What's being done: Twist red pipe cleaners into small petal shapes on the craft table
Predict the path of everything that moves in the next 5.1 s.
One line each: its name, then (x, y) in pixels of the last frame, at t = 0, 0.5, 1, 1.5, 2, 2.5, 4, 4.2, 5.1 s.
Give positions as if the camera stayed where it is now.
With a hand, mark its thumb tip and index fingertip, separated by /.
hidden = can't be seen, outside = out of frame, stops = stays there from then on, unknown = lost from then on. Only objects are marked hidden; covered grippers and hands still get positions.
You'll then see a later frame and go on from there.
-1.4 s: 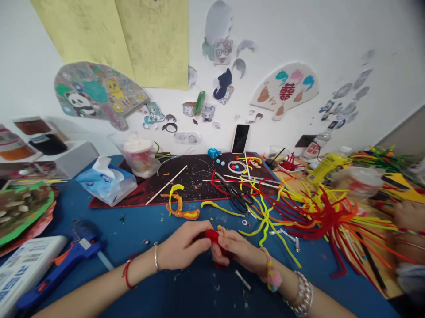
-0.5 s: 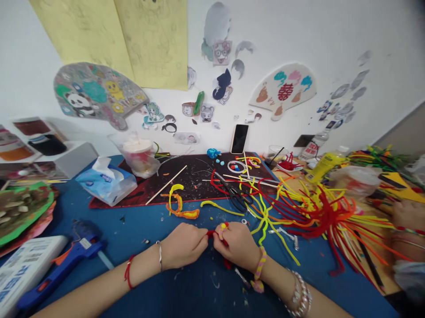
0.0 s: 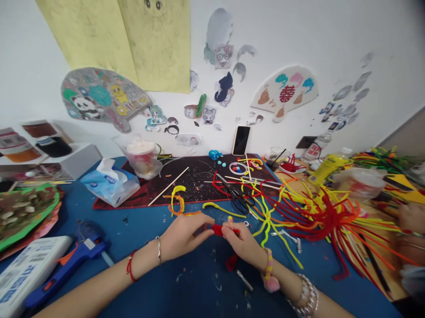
twisted red pipe cleaner petals: (218, 231) (218, 233) (217, 234) (216, 228) (213, 232) (214, 241) (223, 226) (223, 225) (221, 228)
left hand: (211, 232)/(213, 229) (211, 235)/(216, 235) (210, 236)/(216, 235) (210, 230)/(216, 225) (212, 225)/(209, 242) (217, 233)/(210, 254) (213, 230)/(221, 230) (212, 227)/(219, 221) (216, 221)/(213, 220)
right hand: (223, 226)/(233, 241) (221, 228)/(230, 243) (221, 228)/(229, 245) (221, 225)/(226, 241) (217, 229)/(211, 247) (215, 247)/(219, 265) (225, 225)/(225, 232) (225, 224)/(224, 229) (223, 225)/(217, 223)

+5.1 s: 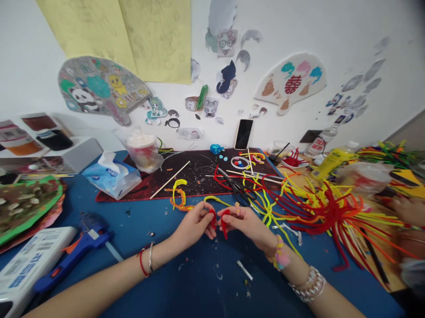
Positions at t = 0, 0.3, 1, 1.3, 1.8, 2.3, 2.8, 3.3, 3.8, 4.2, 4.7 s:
twisted red pipe cleaner petals: (222, 220) (220, 221) (217, 220) (219, 220) (219, 224) (222, 231) (221, 234) (217, 233) (219, 236) (217, 233) (214, 228)
left hand: (217, 214)/(214, 212) (216, 222)/(216, 222) (223, 221)/(218, 228) (224, 222)/(218, 231) (224, 226)/(217, 234) (225, 237)/(223, 241) (226, 239)/(227, 247) (217, 233)/(220, 242) (220, 240)/(220, 253) (213, 221)/(214, 228) (212, 220)/(215, 221)
right hand: (224, 217)/(218, 215) (221, 217)/(217, 219) (229, 219)/(224, 215) (230, 219)/(226, 215) (230, 220)/(229, 226) (229, 216)/(230, 229) (227, 220)/(231, 231) (220, 238)/(222, 234) (219, 232)/(222, 236) (222, 244)/(227, 237) (227, 230)/(218, 229)

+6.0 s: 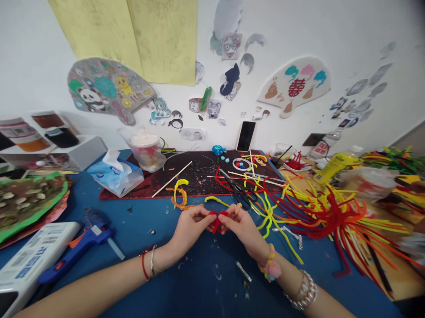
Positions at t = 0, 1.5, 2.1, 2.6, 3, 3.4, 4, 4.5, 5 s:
twisted red pipe cleaner petals: (217, 221) (223, 230) (224, 242) (226, 243) (226, 244) (225, 246) (219, 248) stops
long red pipe cleaner: (228, 187) (228, 187) (228, 187) (228, 187) (228, 187) (246, 176) (263, 82) (194, 200) (193, 223)
left hand: (216, 216)/(212, 219) (210, 241)/(221, 243) (219, 237)/(226, 236) (217, 234)/(224, 233) (217, 234)/(223, 238) (216, 233)/(222, 240) (216, 228)/(220, 231) (193, 182)/(199, 182) (181, 177)/(184, 177)
right hand: (221, 216)/(228, 218) (229, 221)/(231, 208) (233, 213)/(229, 208) (267, 189)/(265, 190) (271, 185)/(268, 182) (258, 170)/(251, 170) (273, 89)/(264, 80) (200, 233)/(195, 227) (201, 265)/(203, 251)

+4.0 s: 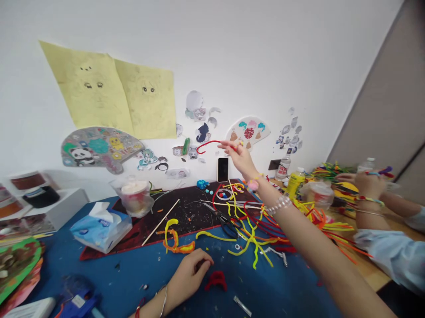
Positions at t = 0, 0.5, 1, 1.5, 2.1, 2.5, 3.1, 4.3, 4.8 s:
long red pipe cleaner: (222, 143) (186, 238) (188, 265) (182, 264) (204, 235) (215, 251) (207, 271) (197, 232) (191, 231)
left hand: (210, 262)/(214, 265) (184, 220)/(190, 219) (173, 217)/(175, 217) (167, 213)/(165, 218) (176, 218)/(182, 219) (189, 225)/(193, 228) (203, 239)/(205, 243) (177, 218)/(180, 215) (171, 213)/(174, 210)
right hand: (229, 148)/(222, 143) (196, 272)/(190, 266) (200, 304)/(200, 288) (203, 304)/(194, 307) (231, 214)/(224, 222) (227, 216)/(220, 215) (209, 241)/(207, 241) (215, 228)/(212, 245) (209, 239)/(207, 251)

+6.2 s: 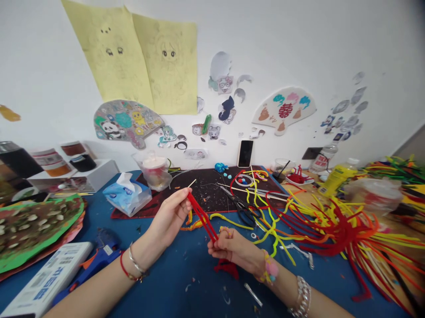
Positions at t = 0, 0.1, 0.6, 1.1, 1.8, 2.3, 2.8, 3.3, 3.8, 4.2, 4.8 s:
long red pipe cleaner: (203, 218) (203, 218) (201, 214) (201, 212) (201, 214) (205, 232) (207, 222) (195, 225) (185, 218) (180, 205) (178, 205)
black-handled scissors: (242, 211) (242, 211) (242, 211) (242, 211) (242, 211) (242, 211) (240, 203) (238, 203) (239, 195) (218, 229) (214, 231)
left hand: (187, 192)/(191, 189) (188, 192)/(191, 189) (186, 189)/(186, 189) (184, 188)/(186, 188) (183, 188)/(184, 190) (199, 218)/(208, 198) (213, 222)/(215, 228) (208, 215)/(202, 220) (194, 195)/(192, 204) (191, 196)/(189, 195) (189, 198)/(186, 199)
right hand: (216, 243)/(222, 249) (214, 242)/(220, 247) (214, 237)/(217, 239) (216, 238)/(221, 239) (218, 236)/(225, 235) (214, 242)/(221, 239) (246, 213)/(247, 207) (247, 212)/(248, 212) (240, 208)/(238, 204) (236, 248)/(217, 265) (237, 241)/(219, 275)

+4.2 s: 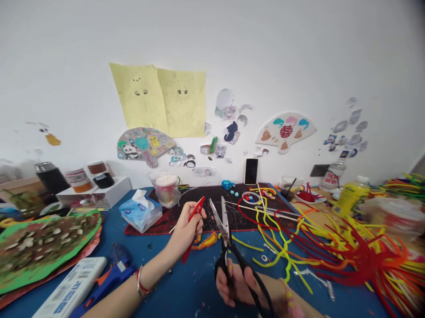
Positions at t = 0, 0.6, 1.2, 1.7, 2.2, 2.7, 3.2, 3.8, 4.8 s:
long red pipe cleaner: (193, 221) (190, 221) (203, 236) (207, 241) (209, 241) (212, 231) (221, 236) (225, 243) (215, 251)
black-handled scissors: (228, 245) (224, 246) (226, 244) (227, 243) (232, 235) (235, 233) (237, 224) (233, 222) (233, 222)
left hand: (203, 213)/(200, 211) (201, 214)/(198, 215) (208, 239)/(204, 246) (211, 230)/(214, 231) (217, 227)/(215, 239) (214, 226)/(213, 238) (222, 234)/(224, 242) (225, 244)/(223, 254) (214, 224)/(216, 218)
right hand: (246, 264)/(228, 283) (246, 257)/(230, 293) (247, 256)/(225, 286) (247, 254)/(225, 283) (248, 241)/(228, 271) (256, 239)/(245, 269) (248, 233)/(248, 222) (234, 250)/(232, 250) (237, 246)/(234, 243)

